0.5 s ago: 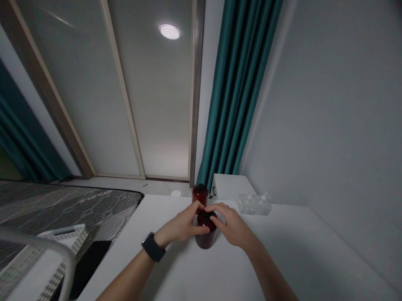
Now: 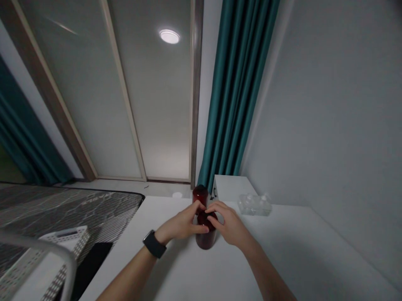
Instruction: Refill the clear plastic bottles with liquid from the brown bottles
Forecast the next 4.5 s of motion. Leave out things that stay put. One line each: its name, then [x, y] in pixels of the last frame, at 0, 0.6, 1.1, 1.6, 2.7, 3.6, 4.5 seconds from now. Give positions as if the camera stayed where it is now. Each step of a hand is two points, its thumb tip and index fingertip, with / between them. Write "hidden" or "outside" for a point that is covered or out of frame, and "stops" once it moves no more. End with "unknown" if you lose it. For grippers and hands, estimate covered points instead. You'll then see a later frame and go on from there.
left hand: [208, 231]/[207, 215] [209, 230]/[207, 216] [208, 230]/[207, 215] [208, 230]/[207, 215] [208, 231]/[209, 213] [208, 231]/[207, 214] [207, 214]/[208, 211]
right hand: [211, 217]/[206, 216] [212, 218]/[206, 214] [213, 217]/[208, 217] [211, 216]/[208, 217] [217, 211]/[209, 202] [211, 217]/[205, 215] [202, 236]/[202, 206]

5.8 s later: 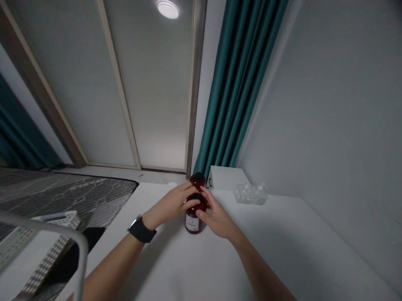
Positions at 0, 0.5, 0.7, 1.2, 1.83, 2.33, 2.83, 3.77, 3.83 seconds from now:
brown bottle with white label: [195, 215] [195, 213] [196, 213] [195, 214] [172, 206] [168, 192] [169, 192] [160, 188] [160, 188]
brown bottle with white label: [198, 181] [198, 181] [198, 181] [198, 181] [198, 181] [193, 190] [183, 192] [177, 190] [177, 190]
black bottle cap: [196, 198] [197, 197] [198, 198] [196, 198] [173, 191] [169, 178] [170, 177] [160, 175] [160, 175]
black bottle cap: [199, 176] [199, 176] [199, 176] [199, 176] [199, 176] [198, 176] [189, 180] [180, 177] [180, 177]
left hand: [200, 200]/[203, 198] [200, 200]/[200, 197] [201, 200]/[202, 197] [199, 200]/[198, 198] [175, 191]/[172, 192] [170, 179]/[168, 178] [171, 179]/[169, 179] [156, 204]/[147, 188] [155, 205]/[147, 191]
right hand: [197, 212]/[199, 187] [199, 210]/[198, 193] [200, 211]/[198, 193] [198, 212]/[196, 191] [203, 195]/[201, 186] [199, 177]/[194, 173] [185, 180]/[185, 178] [180, 205]/[188, 179] [179, 206]/[186, 181]

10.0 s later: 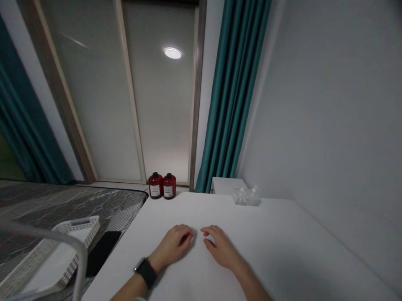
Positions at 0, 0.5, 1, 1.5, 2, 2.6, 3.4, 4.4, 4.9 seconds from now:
brown bottle with white label: [169, 187] [169, 187] [169, 187] [169, 187] [169, 187] [169, 187] [177, 191] [202, 230] [193, 241]
black bottle cap: [169, 175] [169, 175] [169, 175] [169, 175] [169, 175] [169, 175] [178, 179] [206, 216] [195, 234]
clear plastic bottle: [240, 196] [240, 196] [240, 196] [239, 196] [207, 217] [180, 224] stops
white pump dispenser top: [242, 190] [242, 190] [242, 190] [242, 189] [210, 209] [180, 217] [180, 217] stops
left hand: [190, 236]/[192, 241] [193, 239]/[196, 244] [191, 239]/[195, 244] [193, 237]/[196, 242] [190, 233]/[189, 214] [182, 232]/[177, 219] [182, 234]/[177, 219] [181, 228]/[177, 205] [200, 254]/[196, 223]
right hand: [207, 241]/[200, 233] [206, 243]/[198, 236] [228, 207]/[223, 197] [240, 194]/[240, 185] [214, 214]/[208, 204] [185, 193]/[180, 191] [175, 185]/[175, 177] [204, 217]/[201, 214] [195, 238]/[193, 234]

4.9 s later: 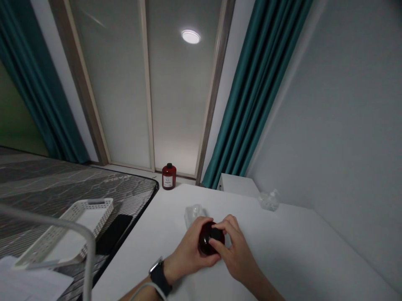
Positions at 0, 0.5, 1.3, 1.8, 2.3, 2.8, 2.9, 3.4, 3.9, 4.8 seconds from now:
brown bottle with white label: [209, 241] [212, 251] [210, 251] [209, 250] [178, 225] [170, 213] stops
black bottle cap: [216, 236] [217, 243] [216, 240] [224, 237] [229, 229] [229, 224] stops
clear plastic bottle: [195, 217] [195, 217] [195, 217] [195, 217] [195, 217] [195, 217] [195, 217] [203, 232] [217, 237] [212, 239]
white pump dispenser top: [197, 210] [197, 210] [197, 210] [197, 210] [197, 210] [197, 210] [197, 210] [205, 223] [213, 228] [214, 229]
left hand: [218, 257]/[214, 222] [218, 269]/[222, 231] [215, 264]/[220, 231] [215, 265]/[219, 231] [182, 227]/[183, 204] [174, 209]/[169, 192] [174, 209]/[170, 192] [177, 223]/[183, 213] [211, 232]/[216, 228] [209, 241]/[208, 221]
right hand: [213, 239]/[212, 235] [217, 251]/[210, 234] [220, 245]/[212, 237] [229, 245]/[218, 244] [228, 228]/[229, 229] [212, 222]/[211, 205] [201, 223]/[202, 201] [202, 238]/[201, 214] [210, 247]/[213, 215] [212, 238]/[214, 214]

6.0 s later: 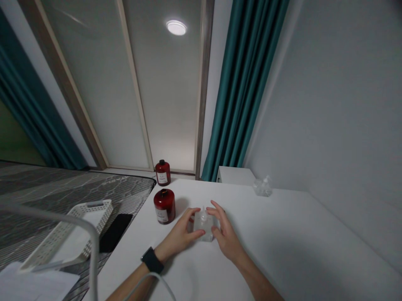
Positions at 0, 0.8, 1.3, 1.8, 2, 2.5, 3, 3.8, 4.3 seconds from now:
white pump dispenser top: [204, 215] [205, 217] [203, 214] [204, 217] [204, 217] [204, 215] [204, 215] [222, 204] [223, 206]
right hand: [213, 228]/[211, 202] [213, 231]/[210, 206] [211, 230]/[211, 205] [211, 228]/[209, 206] [210, 229]/[208, 207] [209, 228]/[210, 205] [205, 219]/[202, 207] [220, 205]/[220, 196] [220, 206]/[222, 201]

